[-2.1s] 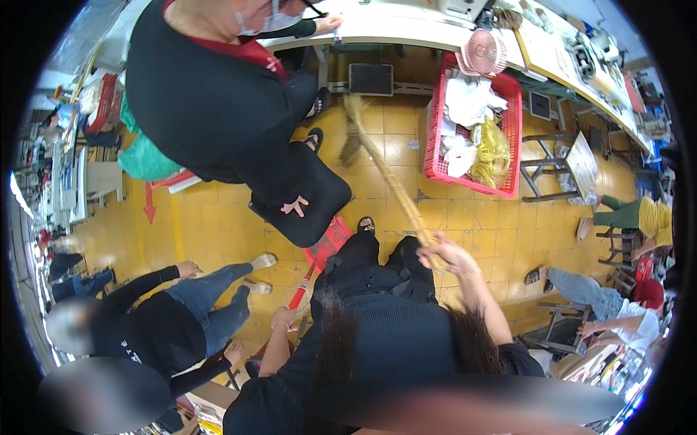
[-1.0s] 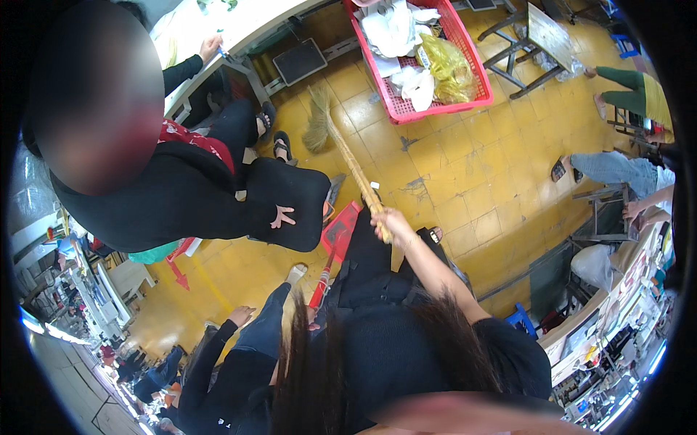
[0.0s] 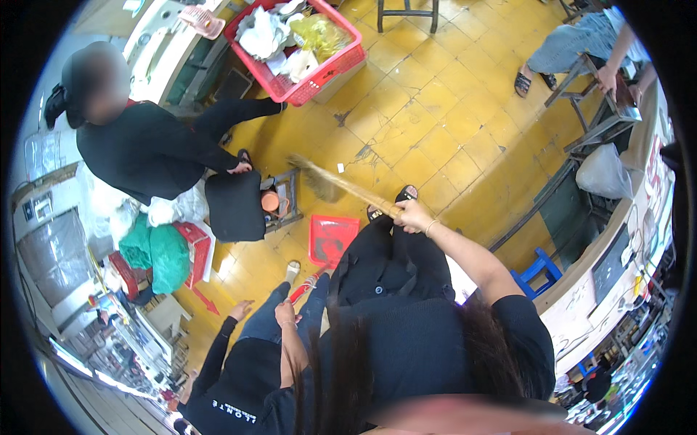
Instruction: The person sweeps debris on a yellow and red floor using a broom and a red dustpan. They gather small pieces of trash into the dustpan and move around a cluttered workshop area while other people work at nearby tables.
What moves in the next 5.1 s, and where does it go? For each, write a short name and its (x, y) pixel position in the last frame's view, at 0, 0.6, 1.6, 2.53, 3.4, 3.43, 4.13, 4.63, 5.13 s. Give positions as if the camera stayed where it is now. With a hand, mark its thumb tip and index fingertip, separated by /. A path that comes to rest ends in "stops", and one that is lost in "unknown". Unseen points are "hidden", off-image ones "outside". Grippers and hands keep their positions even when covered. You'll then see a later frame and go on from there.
straw broom: (343, 186) (468, 107) (513, 130) (535, 207) (581, 240) (581, 239) (549, 240) (530, 211) (559, 141)
red long-handled dustpan: (332, 243) (349, 218) (396, 127) (444, 80) (513, 106) (515, 107) (537, 94) (515, 85) (514, 79)
left hand: (287, 298)/(289, 304) (300, 280)/(301, 288) (319, 138)/(316, 153) (377, 43)/(366, 48) (466, 41)/(457, 44) (467, 41)/(459, 44) (502, 37)/(493, 41) (474, 12)/(463, 11) (475, 18)/(465, 21)
right hand: (397, 221)/(394, 210) (476, 185)/(485, 169) (514, 223)/(521, 208) (478, 297)/(488, 293) (548, 263)/(549, 264) (553, 253)/(553, 255) (513, 234)/(510, 239) (516, 171)/(517, 172) (530, 113)/(527, 114)

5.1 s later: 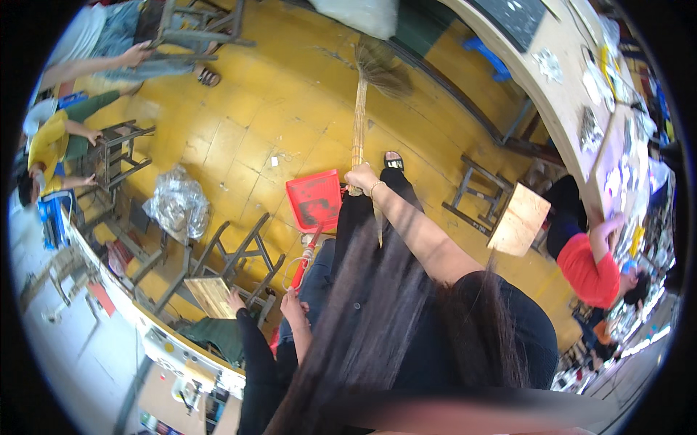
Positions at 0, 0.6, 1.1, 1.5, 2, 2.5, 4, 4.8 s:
straw broom: (360, 114) (340, 107) (248, 163) (211, 192) (234, 191) (245, 177) (249, 342) (241, 296)
red long-handled dustpan: (316, 204) (295, 220) (280, 237) (278, 238) (296, 201) (329, 195) (320, 238) (285, 271)
left hand: (289, 289)/(298, 296) (305, 284)/(316, 287) (309, 283)/(320, 284) (315, 275)/(328, 276) (355, 255)/(367, 253) (399, 240)/(410, 231) (388, 248)/(399, 241) (347, 296)/(356, 290)
right hand: (347, 177)/(349, 178) (428, 180)/(430, 174) (287, 176)/(291, 173) (304, 205)/(301, 194) (265, 146)/(265, 143) (300, 109)/(294, 107) (253, 324)/(255, 319) (235, 267)/(238, 261)

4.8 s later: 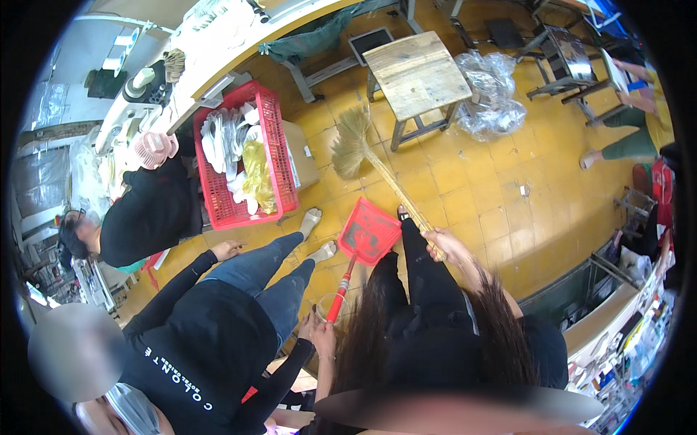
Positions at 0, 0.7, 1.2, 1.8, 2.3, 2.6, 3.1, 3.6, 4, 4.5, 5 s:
straw broom: (379, 169) (363, 225) (391, 234) (477, 279) (494, 245) (523, 270) (532, 242) (535, 292) (575, 262) (570, 236) (582, 222)
red long-handled dustpan: (367, 235) (351, 270) (370, 279) (386, 272) (429, 270) (451, 267) (477, 266) (470, 262) (464, 261) (469, 250) (485, 226)
left hand: (329, 321)/(328, 324) (326, 328)/(321, 332) (323, 330)/(318, 334) (335, 312)/(328, 312) (361, 312)/(351, 314) (384, 307)/(373, 308) (411, 308)/(400, 308) (410, 298)/(402, 305) (400, 302)/(394, 311) (415, 292)/(403, 296) (436, 275)/(421, 279)
right hand: (424, 233)/(425, 234) (360, 262)/(362, 265) (408, 290)/(408, 292) (452, 355)/(455, 347) (482, 318)/(484, 310) (502, 348)/(503, 333) (517, 304)/(520, 294) (541, 347)/(542, 334) (572, 313)/(577, 304) (556, 306)/(554, 299) (573, 282)/(575, 276)

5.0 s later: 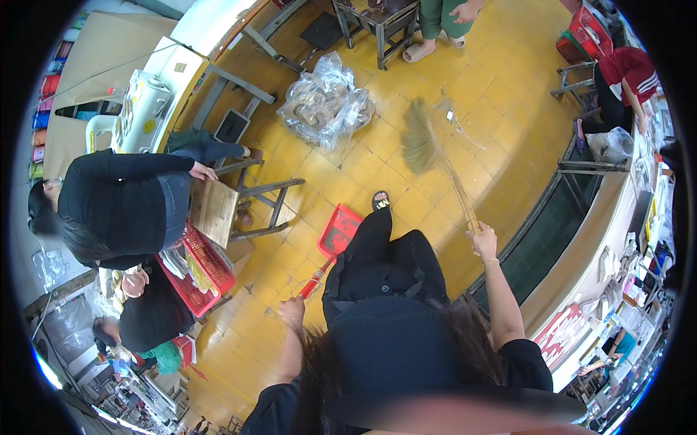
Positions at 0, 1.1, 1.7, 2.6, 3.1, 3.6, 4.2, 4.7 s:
straw broom: (443, 163) (469, 131) (510, 133) (546, 108) (505, 220) (498, 251) (561, 150) (529, 287)
red long-handled dustpan: (339, 234) (358, 193) (389, 166) (473, 144) (526, 128) (539, 125) (525, 118) (527, 128)
left hand: (301, 295)/(296, 302) (306, 239)/(297, 245) (317, 215)/(310, 230) (417, 151)/(412, 164) (493, 99)/(487, 106) (509, 64)/(503, 67) (513, 66)/(507, 70) (514, 68)/(509, 69)
right hand: (470, 234)/(478, 223) (480, 201)/(480, 190) (529, 208)/(529, 198) (566, 157)/(565, 154) (463, 317)/(465, 319) (489, 228)/(489, 229) (527, 166)/(526, 168) (505, 274)/(506, 277)

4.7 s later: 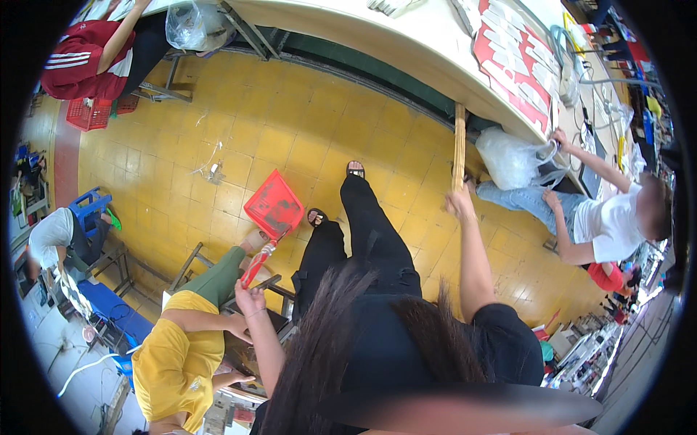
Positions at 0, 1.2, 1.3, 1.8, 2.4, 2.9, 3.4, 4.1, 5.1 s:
straw broom: (460, 136) (358, 68) (342, 74) (369, 73) (425, 166) (296, 130) (221, 146) (219, 160) (115, 264)
red long-handled dustpan: (274, 209) (277, 201) (278, 202) (266, 203) (243, 204) (216, 226) (213, 260) (250, 271) (236, 283)
left hand: (236, 278)/(241, 281) (263, 281)/(268, 280) (260, 284)/(266, 282) (241, 289)/(248, 287) (210, 284)/(217, 281) (204, 312)/(211, 312) (231, 326)/(237, 324) (273, 330)/(278, 326) (292, 315)/(301, 312)
right hand: (450, 192)/(452, 185) (374, 111)/(375, 107) (392, 113)/(391, 108) (405, 113)/(408, 110) (405, 203)/(408, 203) (274, 178)/(277, 177) (242, 208)/(244, 205) (258, 181)/(260, 175) (131, 269)/(131, 266)

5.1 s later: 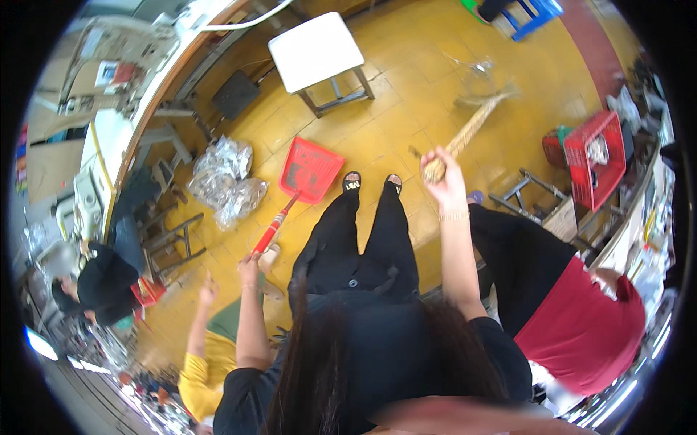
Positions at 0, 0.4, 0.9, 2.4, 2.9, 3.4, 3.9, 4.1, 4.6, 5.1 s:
straw broom: (470, 127) (318, 200) (281, 167) (398, 64) (307, 88) (331, 82) (418, 65) (369, 48) (303, 21) (371, 58)
red long-handled dustpan: (308, 174) (302, 196) (316, 237) (319, 191) (338, 189) (338, 193) (327, 172) (329, 165) (330, 170) (336, 193)
left hand: (256, 254)/(255, 258) (288, 270)/(293, 273) (304, 294)/(311, 297) (318, 293)/(318, 296) (343, 288)/(347, 296) (341, 288)/(347, 291) (324, 259)/(331, 265) (318, 258)/(323, 263) (325, 275)/(331, 281) (322, 264)/(327, 269)
right hand: (439, 149)/(441, 151) (345, 228)/(338, 237) (328, 192)/(330, 196) (461, 109)/(462, 110) (389, 119)/(383, 113) (392, 110)/(395, 108) (470, 128)/(473, 116) (446, 112)/(447, 93) (325, 52)/(329, 51) (444, 97)/(442, 85)

